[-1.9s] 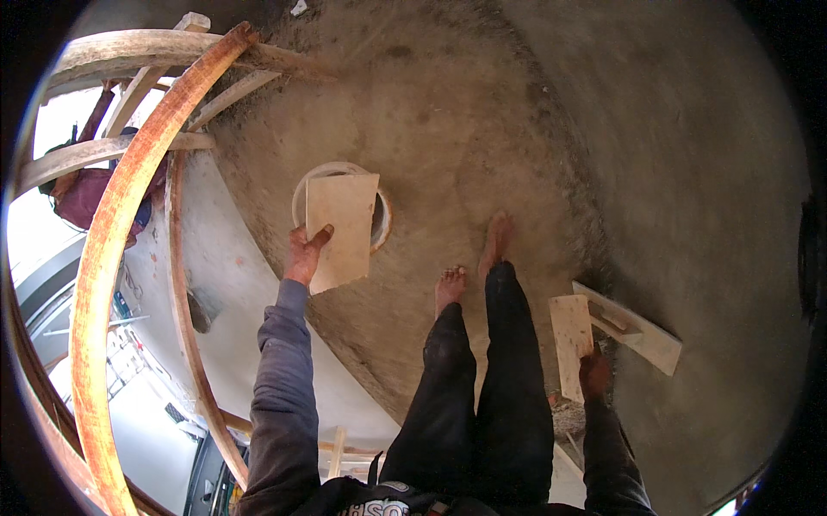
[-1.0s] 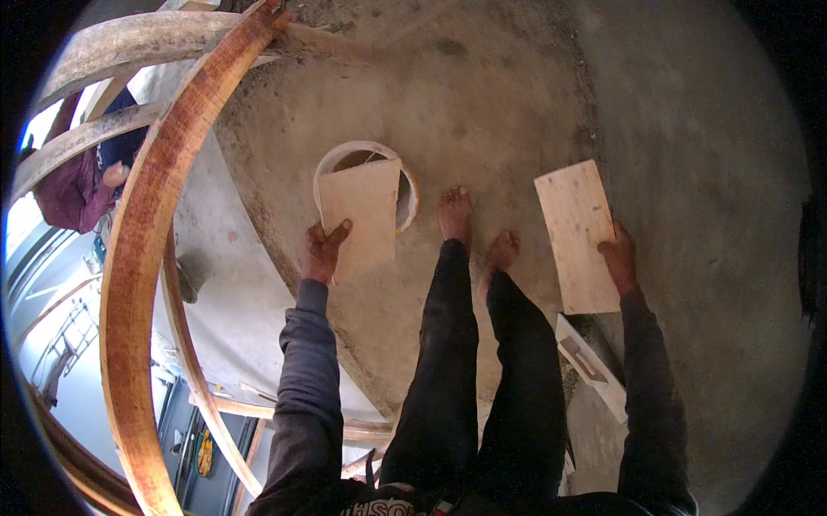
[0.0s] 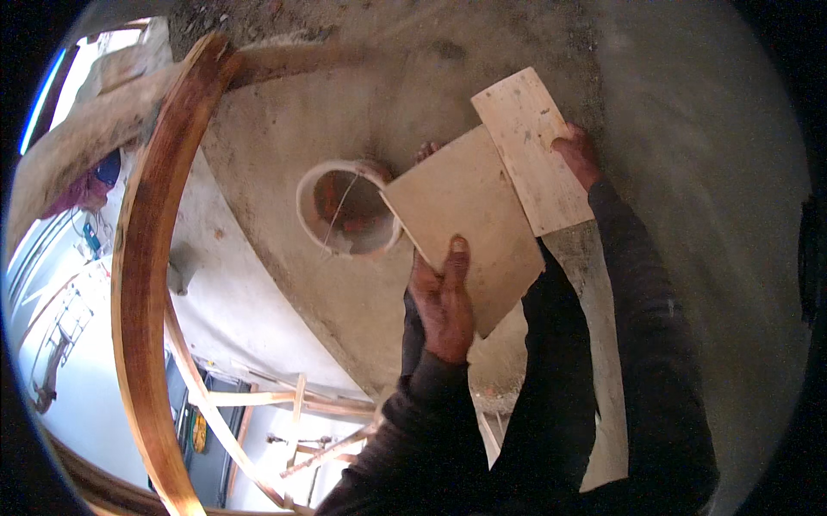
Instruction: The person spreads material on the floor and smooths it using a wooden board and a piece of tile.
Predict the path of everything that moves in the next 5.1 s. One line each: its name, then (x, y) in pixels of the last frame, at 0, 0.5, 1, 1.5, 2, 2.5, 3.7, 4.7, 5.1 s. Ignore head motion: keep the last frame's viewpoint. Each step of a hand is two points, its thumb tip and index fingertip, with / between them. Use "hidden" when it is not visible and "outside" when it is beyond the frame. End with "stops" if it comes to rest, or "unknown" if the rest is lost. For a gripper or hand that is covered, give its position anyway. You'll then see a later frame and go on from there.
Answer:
wide brown square tile piece: (468, 226) (483, 169) (509, 147) (495, 131) (482, 122) (477, 122) (446, 109) (465, 133) (462, 125)
pale rectangular wooden board: (534, 151) (492, 102) (520, 107) (504, 91) (504, 82) (494, 69) (458, 43) (583, 92) (508, 37)
left hand: (459, 245)/(455, 230) (482, 192)/(478, 192) (501, 161)/(493, 165) (491, 145)/(483, 156) (478, 133)/(476, 146) (474, 137)/(472, 147) (442, 125)/(444, 133) (448, 141)/(445, 138) (448, 133)/(441, 128)
right hand: (552, 145)/(553, 136) (516, 105)/(521, 102) (544, 123)/(546, 119) (532, 107)/(538, 107) (536, 99)/(542, 99) (524, 77)/(529, 78) (487, 37)/(493, 35) (584, 100)/(600, 86) (520, 55)/(528, 44)

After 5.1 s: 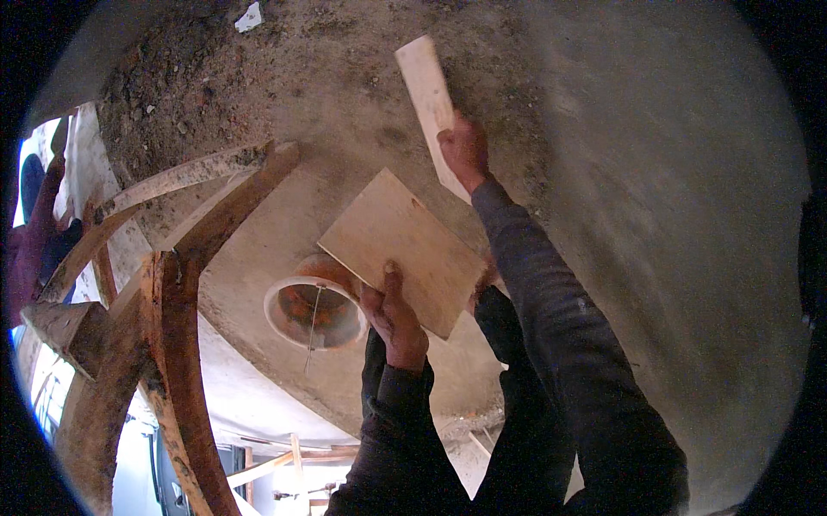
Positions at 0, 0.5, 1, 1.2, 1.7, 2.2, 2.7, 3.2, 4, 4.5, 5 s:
wide brown square tile piece: (401, 250) (381, 216) (395, 175) (380, 149) (395, 128) (388, 123) (386, 119) (372, 118) (372, 112) (369, 99) (352, 106)
pale rectangular wooden board: (433, 116) (510, 122) (520, 97) (445, 66) (458, 52) (448, 31) (434, 42) (439, 85) (436, 42) (427, 32) (409, 73)
left hand: (390, 265)/(382, 251) (381, 239)/(366, 226) (393, 211)/(369, 203) (381, 173)/(362, 169) (395, 144)/(372, 147) (383, 137)/(362, 142) (377, 132)/(372, 137) (363, 130)/(359, 138) (361, 124)/(355, 136) (350, 114)/(351, 128) (343, 122)/(344, 132)
right hand: (446, 135)/(453, 120) (512, 131)/(519, 128) (518, 105)/(526, 97) (459, 90)/(464, 76) (470, 70)/(477, 61) (453, 49)/(461, 47) (447, 53)/(454, 40) (465, 80)/(465, 73) (457, 37)/(462, 44) (440, 27)/(447, 29) (435, 62)/(440, 60)

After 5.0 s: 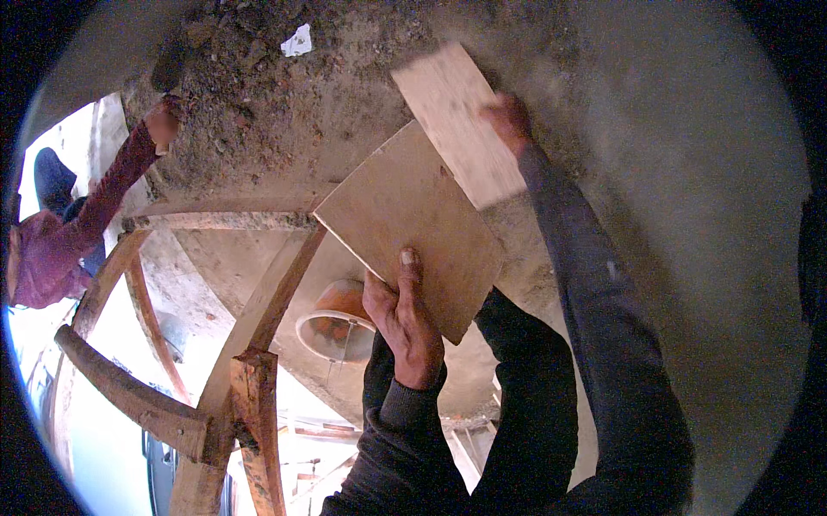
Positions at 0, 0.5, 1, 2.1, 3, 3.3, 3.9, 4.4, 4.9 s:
wide brown square tile piece: (413, 226) (403, 234) (443, 239) (447, 232) (449, 220) (455, 212) (441, 216) (445, 189) (445, 160)
pale rectangular wooden board: (461, 125) (480, 158) (513, 184) (521, 163) (516, 86) (529, 94) (574, 118) (581, 116) (536, 65)
left hand: (407, 254)/(403, 243) (399, 262)/(395, 250) (444, 272)/(428, 256) (444, 256)/(428, 241) (447, 245)/(435, 233) (446, 238)/(436, 227) (442, 237)/(430, 225) (433, 216)/(412, 203) (440, 182)/(419, 175)
right hand: (489, 120)/(494, 116) (498, 150)/(506, 145) (515, 172)/(520, 156) (546, 160)/(545, 165) (547, 79)/(544, 91) (549, 81)/(544, 88) (586, 129)/(595, 113) (574, 121)/(586, 118) (537, 70)/(547, 65)

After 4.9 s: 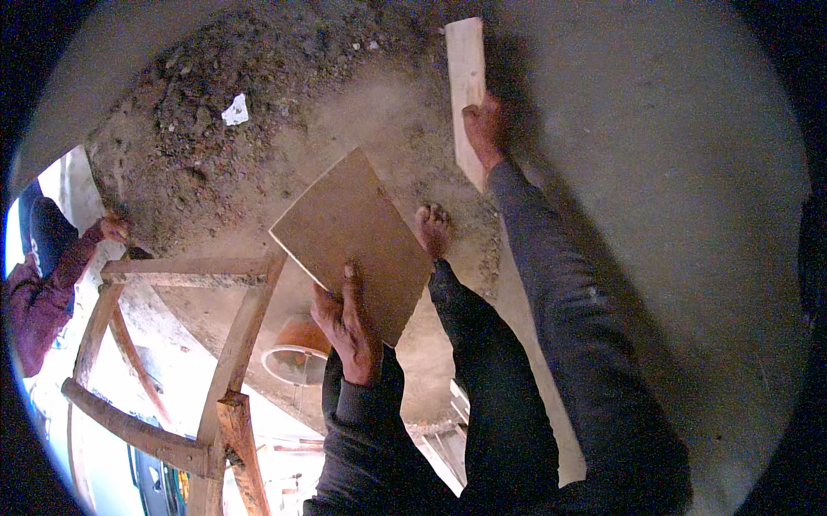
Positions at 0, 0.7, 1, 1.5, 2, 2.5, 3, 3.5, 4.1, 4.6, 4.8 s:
wide brown square tile piece: (353, 243) (354, 237) (350, 237) (347, 234) (340, 233) (337, 237) (309, 235) (322, 231) (318, 226) (303, 222) (311, 225)
pale rectangular wooden board: (467, 101) (485, 72) (486, 64) (496, 50) (473, 49) (462, 112) (375, 88) (426, 124) (394, 59) (375, 73) (333, 70)
left hand: (346, 267)/(336, 253) (343, 263)/(335, 253) (342, 259)/(334, 247) (339, 259)/(330, 246) (329, 257)/(323, 245) (326, 260)/(322, 247) (303, 259)/(300, 247) (313, 257)/(308, 244) (307, 253)/(304, 239) (301, 249)/(297, 236) (300, 255)/(297, 242)
right hand: (467, 106)/(478, 99) (468, 91)/(477, 89) (477, 79)/(485, 76) (476, 65)/(484, 62) (457, 67)/(464, 66) (467, 112)/(470, 101) (379, 90)/(386, 79) (439, 120)/(448, 113) (407, 58)/(421, 42) (392, 58)/(405, 52) (353, 58)/(366, 40)

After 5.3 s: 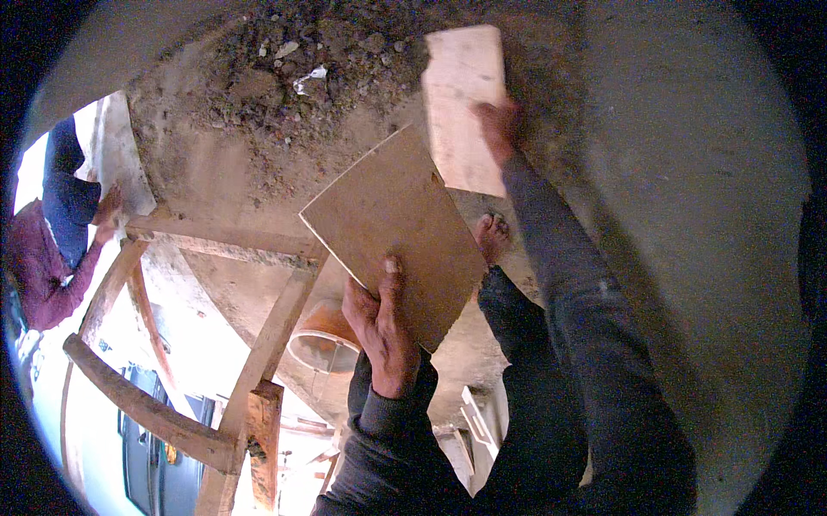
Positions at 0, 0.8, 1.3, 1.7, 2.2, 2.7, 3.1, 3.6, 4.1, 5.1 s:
wide brown square tile piece: (397, 232) (392, 237) (406, 245) (403, 259) (378, 245) (409, 233) (412, 225) (420, 214) (424, 210) (411, 202)
pale rectangular wooden board: (464, 108) (457, 117) (492, 135) (442, 127) (519, 125) (552, 110) (583, 89) (570, 80) (574, 77) (548, 52)
left hand: (386, 260)/(378, 244) (384, 258)/(378, 244) (397, 262)/(390, 252) (399, 275)/(392, 263) (371, 261)/(364, 244) (399, 249)/(394, 241) (402, 242)/(394, 231) (400, 235)/(389, 223) (411, 228)/(394, 218) (396, 217)/(382, 204)
right hand: (475, 106)/(486, 97) (463, 118)/(476, 108) (500, 131)/(508, 111) (461, 128)/(472, 102) (546, 117)/(539, 108) (561, 110)/(575, 92) (587, 87)/(602, 74) (562, 66)/(571, 68) (571, 69)/(576, 60) (544, 54)/(552, 47)

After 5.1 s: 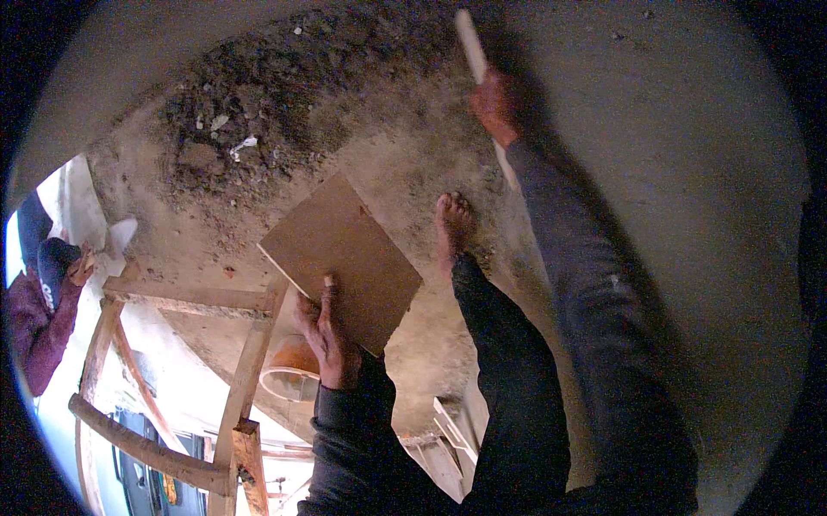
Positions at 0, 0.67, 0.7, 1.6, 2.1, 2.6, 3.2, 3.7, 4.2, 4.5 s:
wide brown square tile piece: (342, 262) (331, 271) (337, 270) (338, 269) (328, 266) (315, 264) (314, 268) (320, 263) (331, 268) (331, 266)
pale rectangular wooden board: (482, 84) (486, 75) (496, 75) (466, 144) (427, 110) (431, 92) (439, 102) (441, 95) (520, 82) (494, 76)
left hand: (329, 280)/(320, 263) (325, 285)/(318, 270) (325, 284)/(321, 269) (325, 288)/(323, 276) (310, 286)/(305, 274) (307, 282)/(306, 268) (304, 282)/(301, 268) (312, 282)/(313, 266) (317, 285)/(313, 271) (315, 291)/(313, 276)
right hand: (478, 86)/(486, 78) (460, 76)/(467, 63) (470, 76)/(477, 64) (481, 128)/(486, 119) (433, 98)/(443, 84) (467, 69)/(467, 72) (469, 71)/(459, 75) (486, 73)/(478, 67) (518, 58)/(529, 51) (483, 54)/(493, 48)

